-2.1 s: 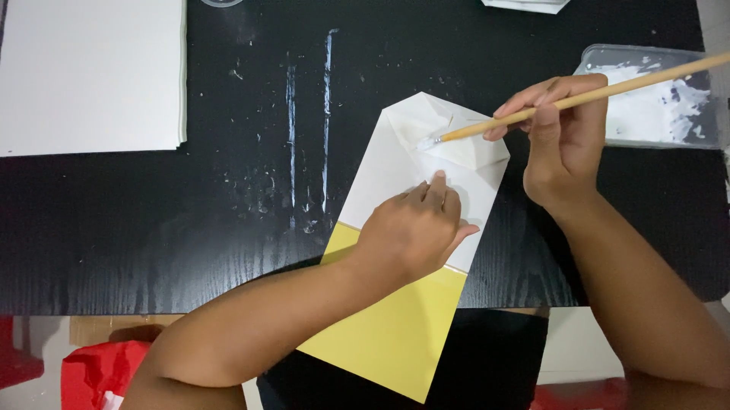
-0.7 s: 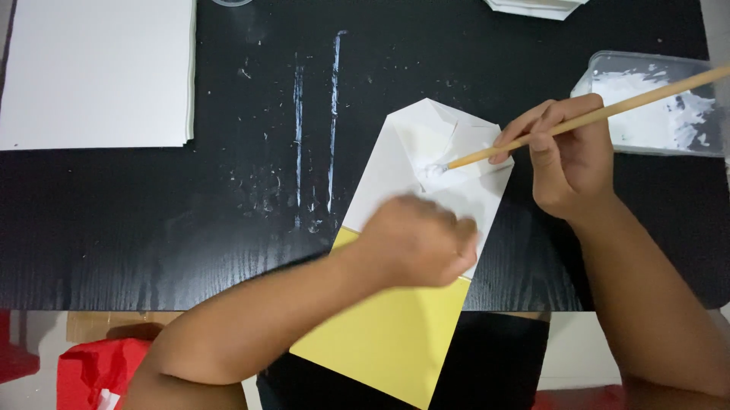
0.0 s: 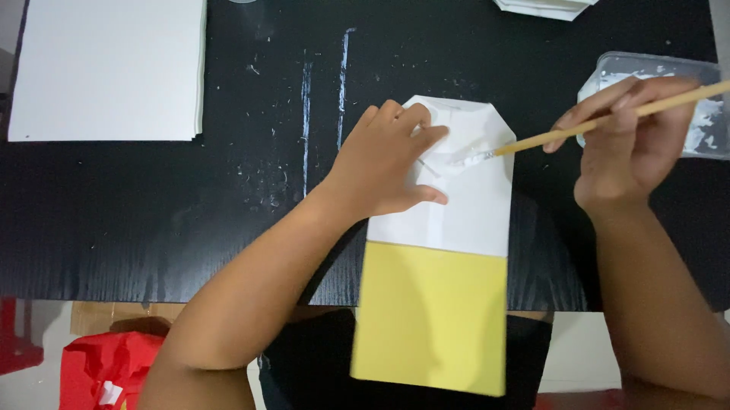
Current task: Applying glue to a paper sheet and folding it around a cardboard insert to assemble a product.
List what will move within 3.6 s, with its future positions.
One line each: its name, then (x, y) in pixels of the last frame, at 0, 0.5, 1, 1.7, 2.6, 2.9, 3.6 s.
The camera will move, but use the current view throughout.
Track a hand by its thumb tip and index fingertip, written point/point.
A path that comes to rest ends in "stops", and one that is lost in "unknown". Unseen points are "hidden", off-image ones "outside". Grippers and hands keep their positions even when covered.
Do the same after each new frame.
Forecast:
white and yellow folded paper bag: (437, 246) (452, 245) stops
wooden glue brush: (595, 123) (591, 126) (586, 130) (594, 84) (615, 104) (577, 121) (605, 102)
left hand: (443, 205)/(441, 132) (434, 209)/(450, 156) (432, 209)/(454, 157) (433, 208)/(447, 161) (430, 210)/(442, 141) (427, 210)/(439, 135) (428, 209)/(447, 162)
right hand: (621, 102)/(622, 101) (605, 101)/(607, 104) (555, 134)/(559, 126) (554, 86)/(564, 95) (631, 76)/(640, 79) (544, 123)/(552, 118) (603, 79)/(608, 90)

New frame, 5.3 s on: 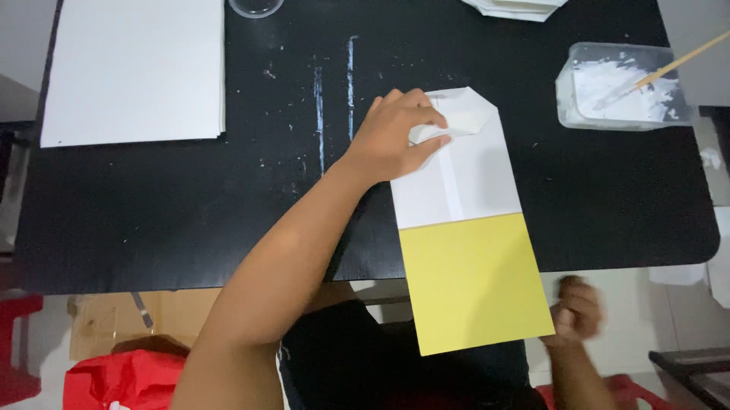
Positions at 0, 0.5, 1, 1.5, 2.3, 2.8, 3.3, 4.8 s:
left hand: (443, 138)/(445, 129) (436, 132)/(436, 102) (433, 133)/(440, 125) (433, 132)/(442, 115) (425, 142)/(436, 112) (426, 144)/(425, 133) (448, 147)/(442, 104) (443, 146)/(442, 113)
right hand: (572, 303)/(567, 306) (506, 255)/(503, 237) (581, 333)/(574, 345) (481, 137)/(457, 112) (469, 138)/(468, 130) (458, 140)/(450, 122) (467, 136)/(466, 125) (471, 135)/(469, 114)

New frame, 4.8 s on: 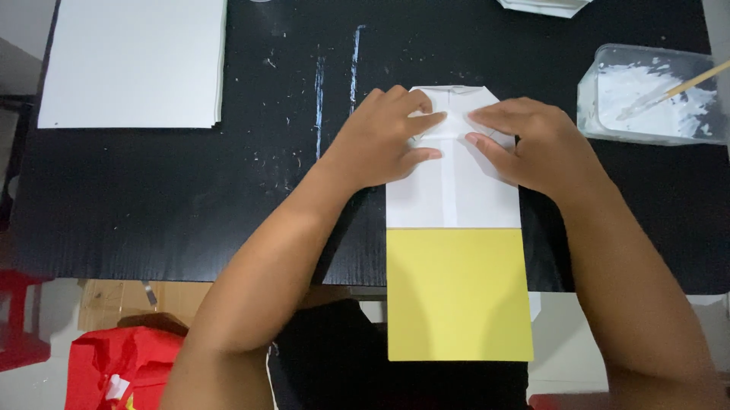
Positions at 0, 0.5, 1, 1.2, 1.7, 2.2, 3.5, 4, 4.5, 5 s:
left hand: (441, 152)/(443, 118) (434, 135)/(451, 110) (430, 135)/(439, 128) (426, 135)/(441, 127) (425, 133)/(438, 122) (418, 137)/(429, 131) (455, 171)/(459, 109) (443, 168)/(453, 106) (431, 168)/(436, 133) (443, 157)/(447, 121)
right hand: (473, 142)/(473, 120) (472, 145)/(471, 106) (461, 143)/(453, 121) (460, 142)/(454, 117) (461, 140)/(458, 107) (469, 139)/(462, 111) (482, 155)/(477, 136) (485, 144)/(477, 130) stops

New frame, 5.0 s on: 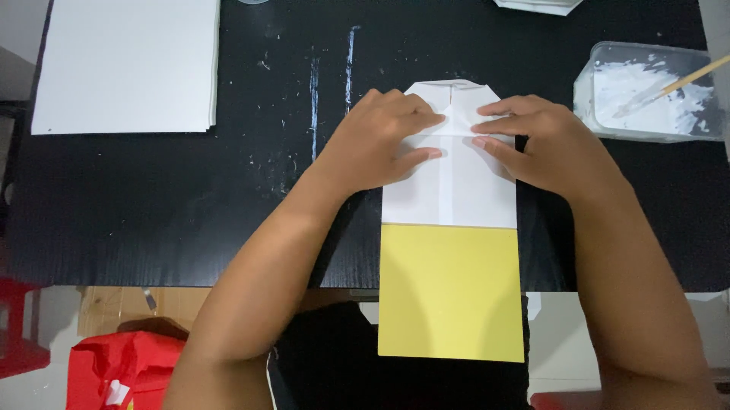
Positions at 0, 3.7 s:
left hand: (439, 157)/(443, 121) (506, 302)/(520, 321)

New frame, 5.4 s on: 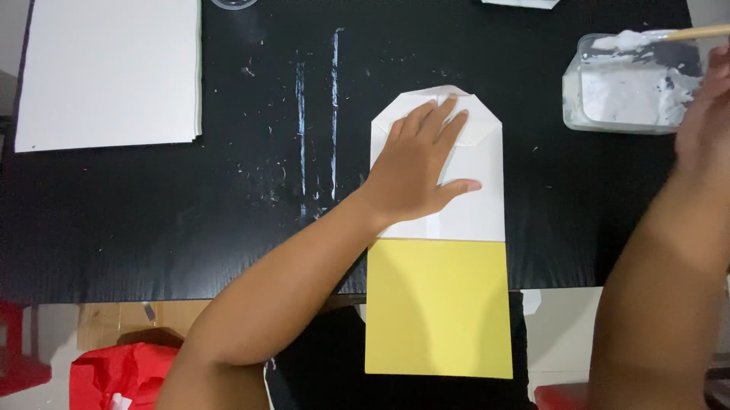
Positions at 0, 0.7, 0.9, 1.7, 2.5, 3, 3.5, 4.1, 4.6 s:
wooden glue brush: (667, 36) (591, 53) (582, 59) (559, 66) (557, 65) (547, 60) (557, 59) (562, 56) (573, 53)
left hand: (478, 184)/(468, 116) (482, 192)/(464, 109) stops
right hand: outside (653, 35)/(660, 37) (595, 41)/(630, 45) (514, 64)/(548, 55) (498, 66)/(529, 56) (493, 61)/(522, 59) (508, 55)/(540, 55) (525, 48)/(556, 49) (554, 38)/(584, 47)

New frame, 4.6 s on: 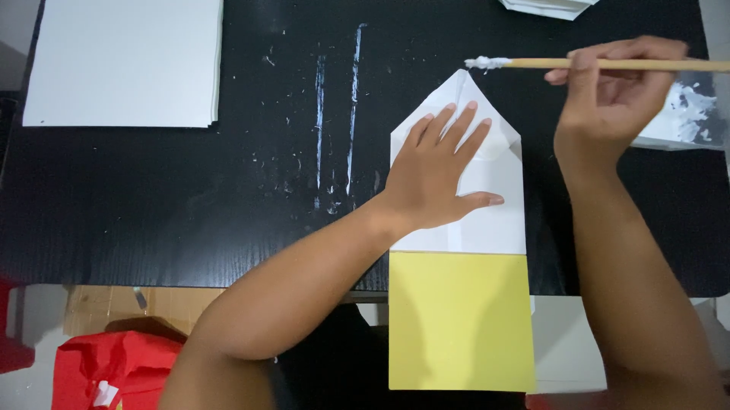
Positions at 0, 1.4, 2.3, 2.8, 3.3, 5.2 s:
wooden glue brush: (605, 64) (595, 89) (599, 76) (600, 78) (605, 82) hidden
left hand: (500, 198)/(489, 121) (501, 199)/(488, 122) (499, 198)/(489, 122) (499, 196)/(484, 118) (497, 190)/(484, 119) (527, 251)/(531, 263)
right hand: (586, 48)/(617, 58) (562, 73)/(593, 61) (561, 63)/(587, 54) (562, 68)/(593, 55) (576, 69)/(606, 58) unknown

